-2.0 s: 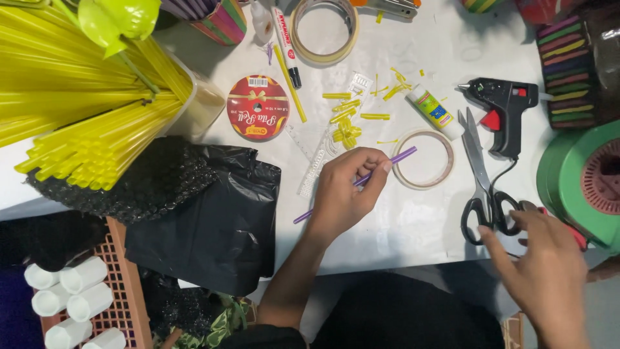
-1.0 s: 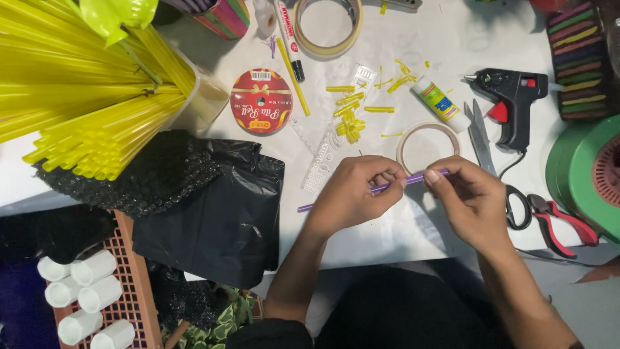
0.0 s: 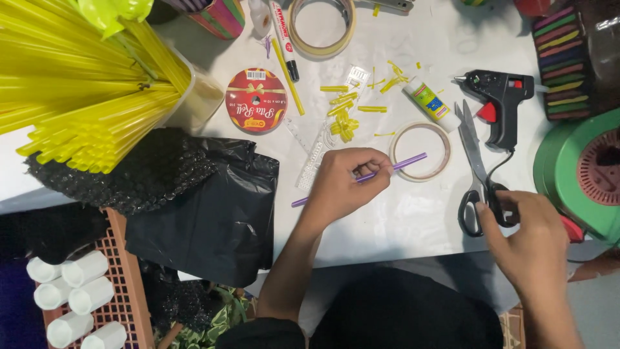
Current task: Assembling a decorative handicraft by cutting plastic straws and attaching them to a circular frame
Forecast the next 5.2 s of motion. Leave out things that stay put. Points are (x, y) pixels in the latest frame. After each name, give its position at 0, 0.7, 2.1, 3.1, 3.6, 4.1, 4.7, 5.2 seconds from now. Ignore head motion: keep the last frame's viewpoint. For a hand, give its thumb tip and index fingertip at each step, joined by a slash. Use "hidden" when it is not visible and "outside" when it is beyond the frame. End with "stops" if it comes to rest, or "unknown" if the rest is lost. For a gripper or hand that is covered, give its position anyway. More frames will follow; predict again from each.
long purple straw: (360, 179) (364, 179) (368, 169) (422, 149) (411, 164) (382, 159) (399, 6) (410, 17)
black-handled scissors: (480, 179) (496, 195) (533, 197) (469, 193) (458, 201) (476, 204) (449, 207) (449, 204)
left hand: (385, 171)/(388, 175) (391, 167)/(390, 172) (389, 162)/(389, 168) (441, 144)/(439, 151) (430, 154)/(427, 165) (402, 153)/(409, 152) (443, 33)/(462, 30) (407, 98)/(416, 98)
right hand: (484, 208)/(502, 196) (500, 231)/(521, 209) (491, 227)/(506, 191) (493, 235)/(455, 197) (463, 240)/(450, 204) (477, 241)/(466, 201) (467, 250)/(474, 192) (463, 242)/(477, 188)

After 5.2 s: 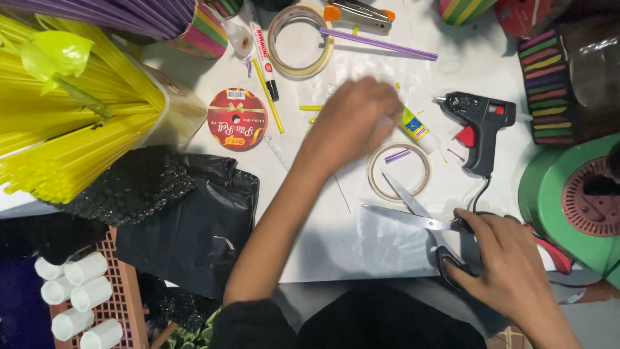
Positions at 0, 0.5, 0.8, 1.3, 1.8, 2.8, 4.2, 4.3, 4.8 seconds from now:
black-handled scissors: (433, 224) (431, 221) (415, 218) stops
short purple straw piece: (397, 156) (407, 178) (413, 194) (389, 219) (383, 222) (373, 198) (373, 205) (372, 207) (389, 216)
left hand: (387, 119)/(396, 119) (381, 159)/(399, 165) (414, 202)/(404, 181) (392, 227)/(382, 210) (368, 219)/(384, 219) (370, 199)/(374, 201) (369, 210)/(379, 201) (370, 211)/(376, 204) (379, 218)/(385, 215)
right hand: (446, 263)/(462, 210) (445, 255)/(462, 207) (450, 236)/(453, 212) (399, 226)/(395, 222) (390, 207)/(390, 213) (372, 184)/(369, 187) (384, 225)/(376, 206) (392, 234)/(376, 206) (397, 218)/(395, 211)

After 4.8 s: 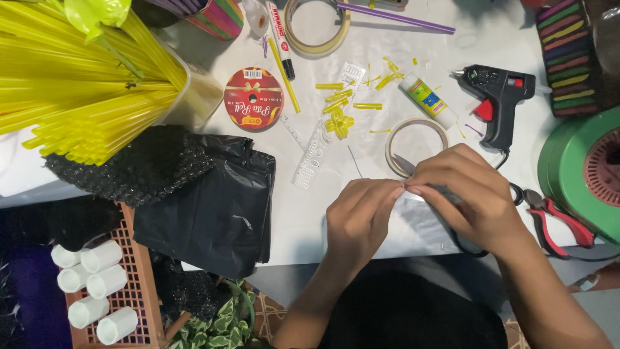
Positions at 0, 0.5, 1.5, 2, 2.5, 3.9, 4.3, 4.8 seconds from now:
short purple straw piece: (405, 186) (406, 153) (397, 146) (394, 157) stops
left hand: (395, 190)/(400, 187) (403, 149)/(404, 146) (388, 146)/(392, 144) (388, 155)/(394, 157) (389, 153)/(398, 149) stops
right hand: (413, 189)/(410, 182) (413, 148)/(413, 151) (403, 144)/(402, 143) (394, 156)/(396, 164) (393, 155)/(400, 166) (394, 153)/(397, 162) stops

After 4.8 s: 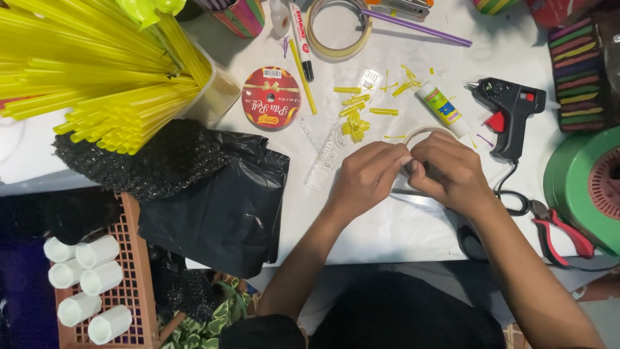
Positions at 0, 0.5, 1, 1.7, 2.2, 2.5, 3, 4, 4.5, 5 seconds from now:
right hand: (407, 158)/(410, 164) (408, 154)/(415, 167) (409, 157)/(411, 165) (409, 158)/(410, 166) (410, 152)/(413, 166) (409, 155)/(412, 165) (409, 153)/(412, 166) (416, 139)/(413, 142) (407, 144)/(411, 144) (408, 142)/(409, 140)

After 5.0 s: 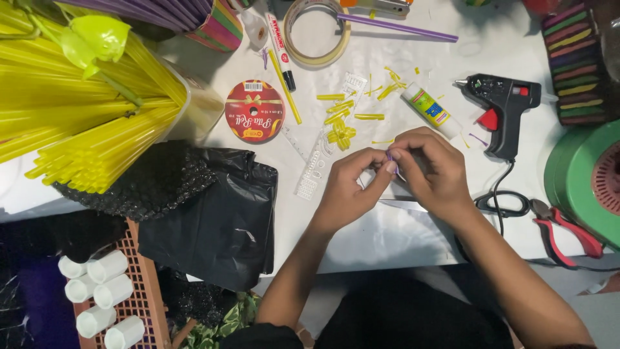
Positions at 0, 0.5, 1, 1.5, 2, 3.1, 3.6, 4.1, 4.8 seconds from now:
black-handled scissors: (426, 207) (426, 207) (426, 207) (426, 207) (457, 215) (550, 204) (464, 212) (472, 204) (485, 214)
short purple straw piece: (392, 160) (423, 101) (412, 74) (403, 71) (415, 74) (415, 76) (414, 79) (437, 83) (453, 97)
left hand: (392, 163)/(393, 169) (423, 115)/(417, 126) (412, 86)/(408, 95) (398, 88)/(394, 92) (407, 84)/(406, 101) (407, 89)/(411, 103) (409, 89)/(403, 103) (429, 99)/(425, 109) (450, 108)/(439, 120)
right hand: (393, 149)/(395, 147) (471, 112)/(461, 88) (480, 253)/(498, 203) (474, 256)/(514, 206) (479, 254)/(510, 225) (483, 264)/(495, 244) (458, 236)/(437, 259) (441, 220)/(448, 254) (458, 244)/(460, 265)

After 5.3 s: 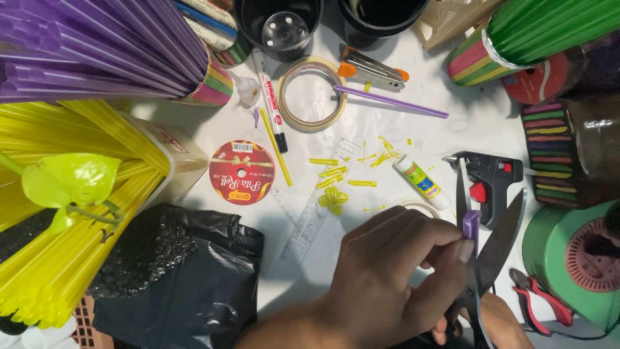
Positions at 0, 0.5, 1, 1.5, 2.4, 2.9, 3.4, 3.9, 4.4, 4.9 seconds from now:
short purple straw piece: (471, 231) (470, 232) (470, 234) (466, 235) (455, 233) (452, 246) (453, 245) (455, 248) stops
left hand: (464, 242)/(456, 253) (462, 242)/(456, 251) (463, 247)/(455, 251) (459, 247)/(451, 255) (453, 247)/(441, 252) (443, 239)/(435, 241) (443, 238)/(441, 239) (445, 242)/(439, 243) stops
right hand: (437, 306)/(447, 332) (440, 319)/(447, 333) (441, 328)/(445, 321) (443, 326)/(444, 325) (448, 324)/(448, 328) (436, 322)/(448, 334) (466, 348)/(448, 331) stops

